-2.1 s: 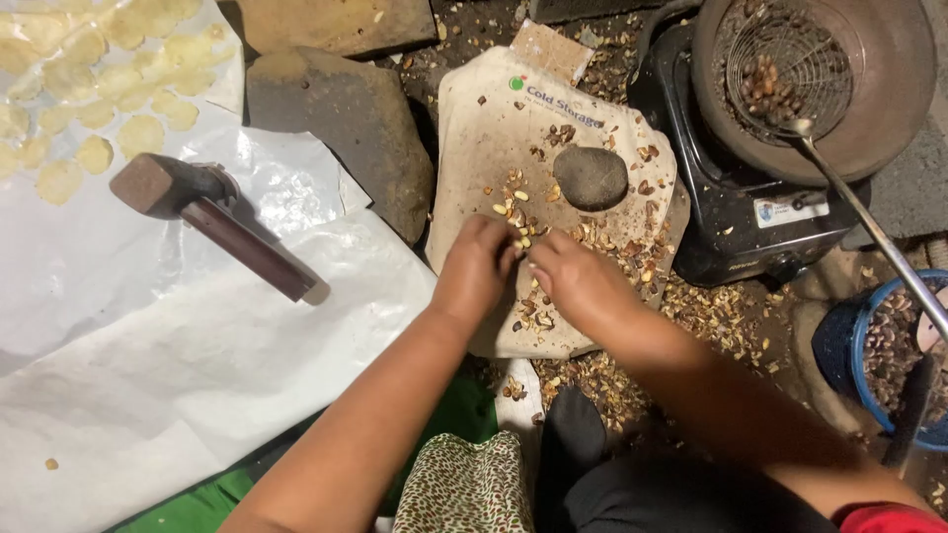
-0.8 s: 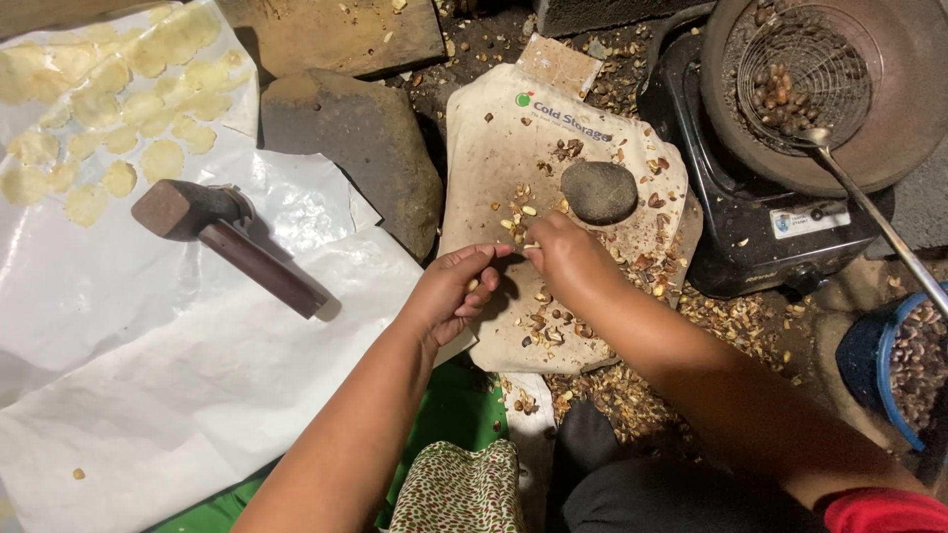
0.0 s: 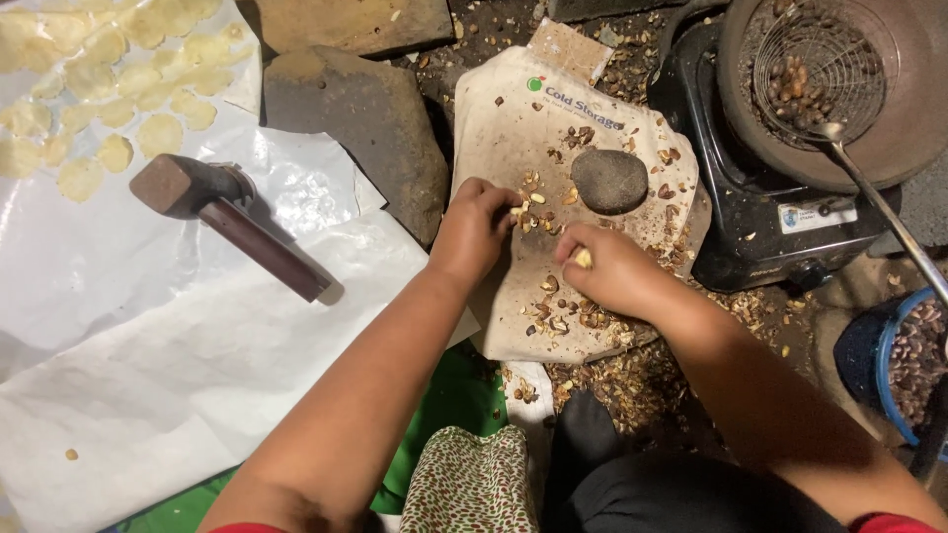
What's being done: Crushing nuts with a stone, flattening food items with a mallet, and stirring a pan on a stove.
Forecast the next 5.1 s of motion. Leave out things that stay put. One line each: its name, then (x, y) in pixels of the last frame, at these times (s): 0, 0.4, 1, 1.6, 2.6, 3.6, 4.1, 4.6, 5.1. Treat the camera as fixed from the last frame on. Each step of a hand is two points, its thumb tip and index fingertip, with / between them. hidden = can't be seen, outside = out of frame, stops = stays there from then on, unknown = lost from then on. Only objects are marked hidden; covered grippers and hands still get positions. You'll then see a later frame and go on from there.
metal mallet with dark brown handle: (218, 212) (218, 212) (218, 212) (218, 212) (218, 212) (48, 163) outside (58, 125) outside
handful of pale peeled nuts: (518, 212) (521, 261) (502, 247) (523, 272) hidden hidden hidden hidden hidden
left hand: (512, 221)/(517, 205) (506, 237)/(517, 243) (498, 219)/(521, 205) (521, 246)/(543, 218) (63, 195)/(80, 192) (81, 211)/(74, 205) (73, 198)/(45, 167) (45, 222)/(41, 215) (77, 214)/(74, 211)
right hand: (577, 270)/(566, 265) (571, 261)/(555, 237) (557, 294)/(546, 282) (586, 255)/(571, 233) (196, 251)/(241, 195) (23, 196)/(59, 171) outside (26, 154)/(82, 142) outside

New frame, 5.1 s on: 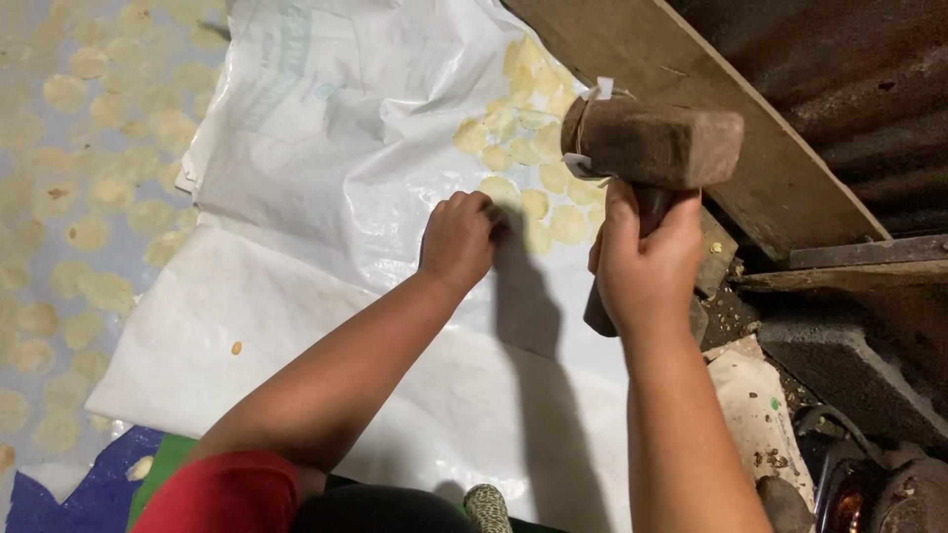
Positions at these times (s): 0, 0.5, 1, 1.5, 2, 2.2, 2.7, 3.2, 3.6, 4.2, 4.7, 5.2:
metal mallet with dark brown handle: (649, 175) (599, 207) (530, 238) (531, 215) (492, 223) (525, 199) (485, 226) (480, 200) (497, 220) (482, 179) (526, 124) (523, 121)
left hand: (492, 229)/(491, 224) (475, 235)/(488, 221) (465, 226)/(459, 212) (445, 222)/(445, 219) (419, 226)/(424, 222) (430, 222)/(438, 207) (414, 213)/(417, 216) (397, 228)/(398, 216) (412, 211)/(415, 215) (416, 201)/(417, 191) (427, 182)/(428, 173) (408, 212)/(409, 193)
right hand: (625, 198)/(639, 186) (575, 217)/(587, 231) (514, 254)/(551, 249) (509, 230)/(538, 234) (476, 247)/(508, 241) (496, 221)/(527, 233) (467, 249)/(503, 244) (467, 219)/(499, 213) (471, 243)/(502, 247) (467, 197)/(501, 199) (494, 151)/(517, 142) (497, 142)/(520, 156)

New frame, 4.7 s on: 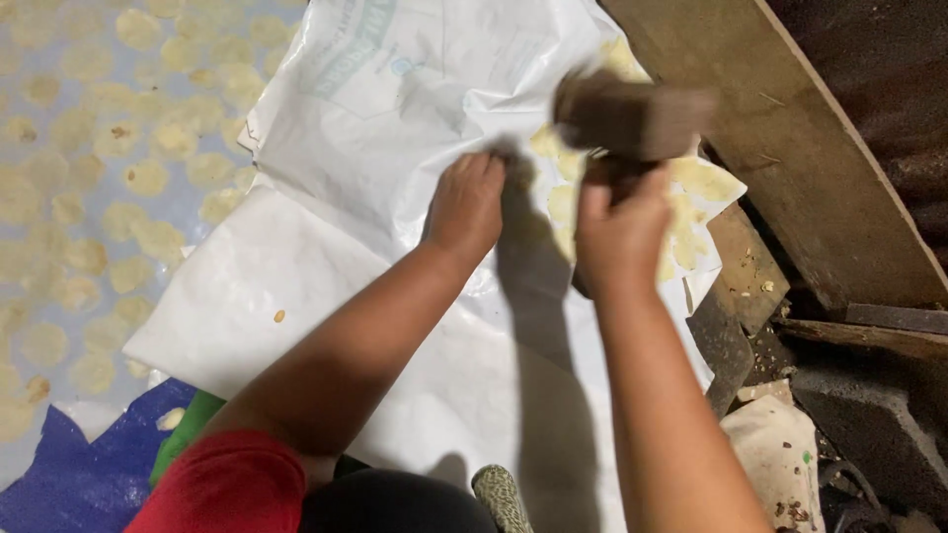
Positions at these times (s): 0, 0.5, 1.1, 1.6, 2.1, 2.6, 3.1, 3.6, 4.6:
metal mallet with dark brown handle: (630, 141) (642, 141) (565, 262) (647, 390) (644, 408) (644, 408) (650, 406) (625, 405) (663, 332)
single pale peeled nut: hidden hidden hidden hidden hidden (750, 526) (584, 425) hidden hidden
left hand: (499, 180)/(501, 171) (475, 209)/(481, 190) (442, 210)/(458, 185) (449, 190)/(451, 152) (426, 179)/(435, 173) (578, 392)/(606, 385) (601, 385)/(614, 396) (546, 283)/(551, 282) (586, 325)/(588, 300)
right hand: (592, 164)/(616, 158) (610, 160)/(632, 179) (541, 279)/(569, 296) (633, 413)/(658, 398) outside (750, 526)/(751, 528) (643, 454)/(667, 440) (613, 424)/(642, 413) (657, 387)/(663, 387)

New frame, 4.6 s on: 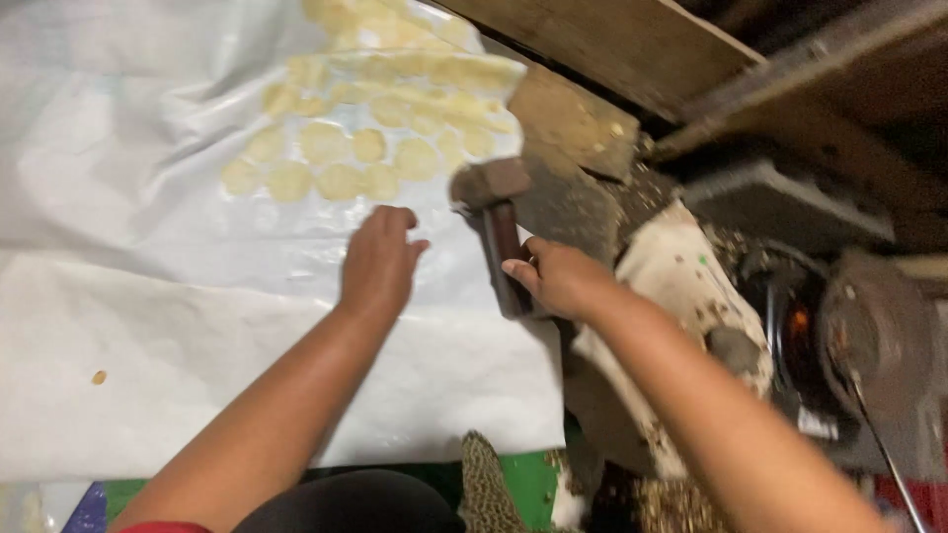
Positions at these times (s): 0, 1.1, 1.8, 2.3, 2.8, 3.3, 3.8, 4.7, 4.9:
long-handled wire strainer: (850, 352) (850, 352) (850, 352) (912, 369) outside outside outside outside outside
perforated metal skimmer: outside outside outside outside outside outside (944, 330) (908, 340) (946, 327)
handful of brown roasted nuts: hidden (901, 365) (901, 365) (901, 365) (901, 365) (901, 365) outside outside outside
left hand: (425, 247)/(410, 223) (489, 515)/(517, 434) unknown
right hand: (512, 268)/(530, 264) (716, 476)/(714, 463) (926, 509)/(946, 508) (915, 528)/(903, 505) outside outside outside outside outside

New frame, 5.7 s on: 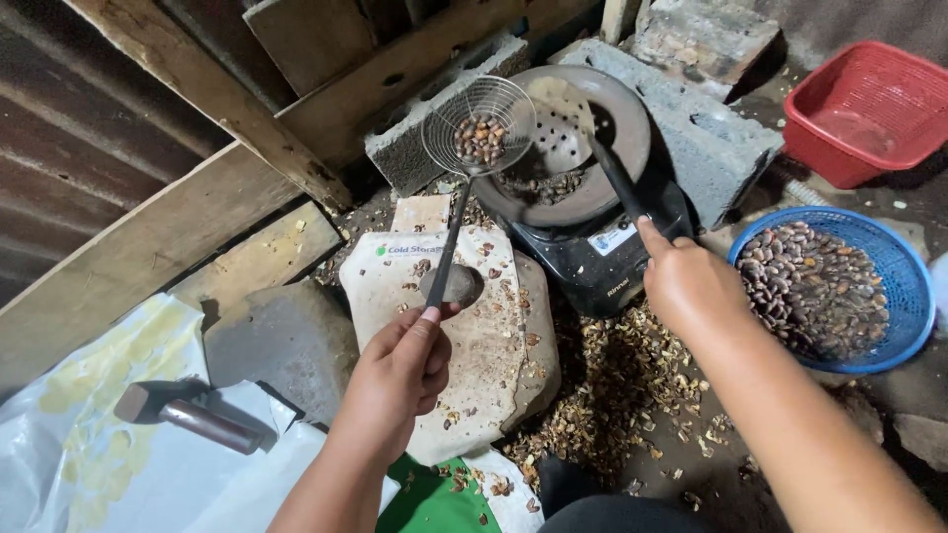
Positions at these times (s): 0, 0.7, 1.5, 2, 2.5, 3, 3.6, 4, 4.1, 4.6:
round grey stone: (452, 286) (452, 286) (452, 286) (452, 286) (443, 283) (505, 291) (479, 335) (495, 324) (492, 325) (500, 329)
long-handled wire strainer: (477, 139) (546, 163) stops
perforated metal skimmer: (561, 127) (858, 214) (872, 224) stops
handful of brown roasted nuts: (478, 139) (536, 157) (514, 152) (502, 155) hidden hidden hidden (402, 342) (408, 345) (416, 342)
left hand: (430, 315)/(458, 314) (561, 339)/(556, 309) (459, 367)/(471, 377) (433, 334)/(448, 335) (390, 283)/(428, 273) (454, 350)/(452, 334) (446, 346)/(441, 333) (431, 347)/(428, 342) (436, 342)/(432, 340) (442, 342)/(436, 338)
right hand: (660, 263)/(653, 222) (731, 344)/(756, 312) (526, 143)/(555, 125) (521, 160)/(524, 156) (442, 269)/(435, 250) (463, 300)/(474, 270) (451, 348)/(444, 320) (447, 336)/(463, 313) (445, 335)/(462, 310) (465, 344)/(473, 312)

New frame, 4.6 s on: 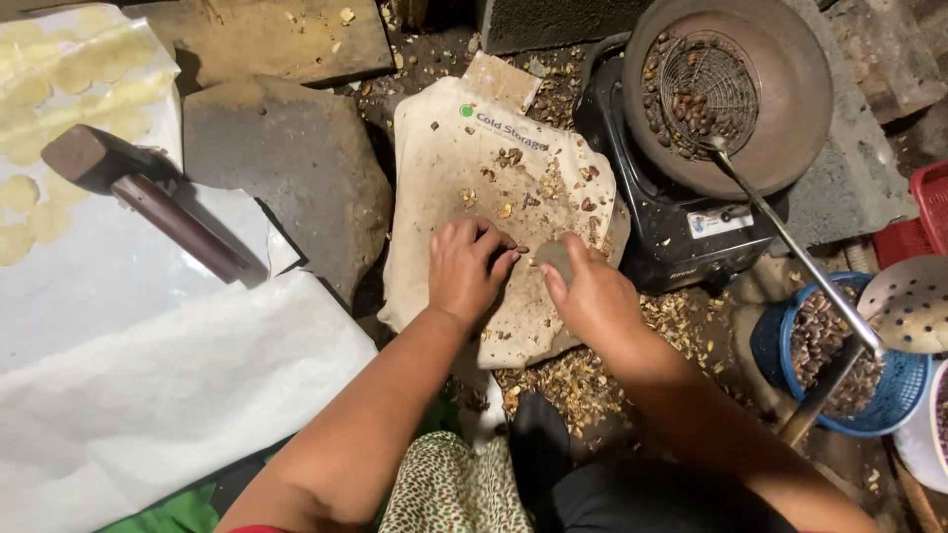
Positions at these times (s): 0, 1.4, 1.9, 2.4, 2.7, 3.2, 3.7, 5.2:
round grey stone: (555, 261) (504, 229) (513, 253) (517, 225) (501, 239) (507, 217) (497, 221) (484, 231)
handful of brown roasted nuts: (517, 250) (468, 239) (461, 237) (454, 235) (456, 235) (461, 235) (465, 235) hidden
left hand: (511, 254)/(504, 246) (475, 252)/(469, 233) (485, 247)/(478, 239) (464, 249)/(463, 232) (474, 243)/(468, 235) (456, 245)/(456, 227) (466, 243)/(460, 233) (463, 249)/(455, 226)
right hand: (543, 269)/(560, 237) (503, 244)/(507, 205) (513, 262)/(507, 223) (501, 240)/(510, 206) (495, 255)/(494, 218) (487, 230)/(501, 195) (491, 235)/(506, 204) (480, 251)/(479, 212)

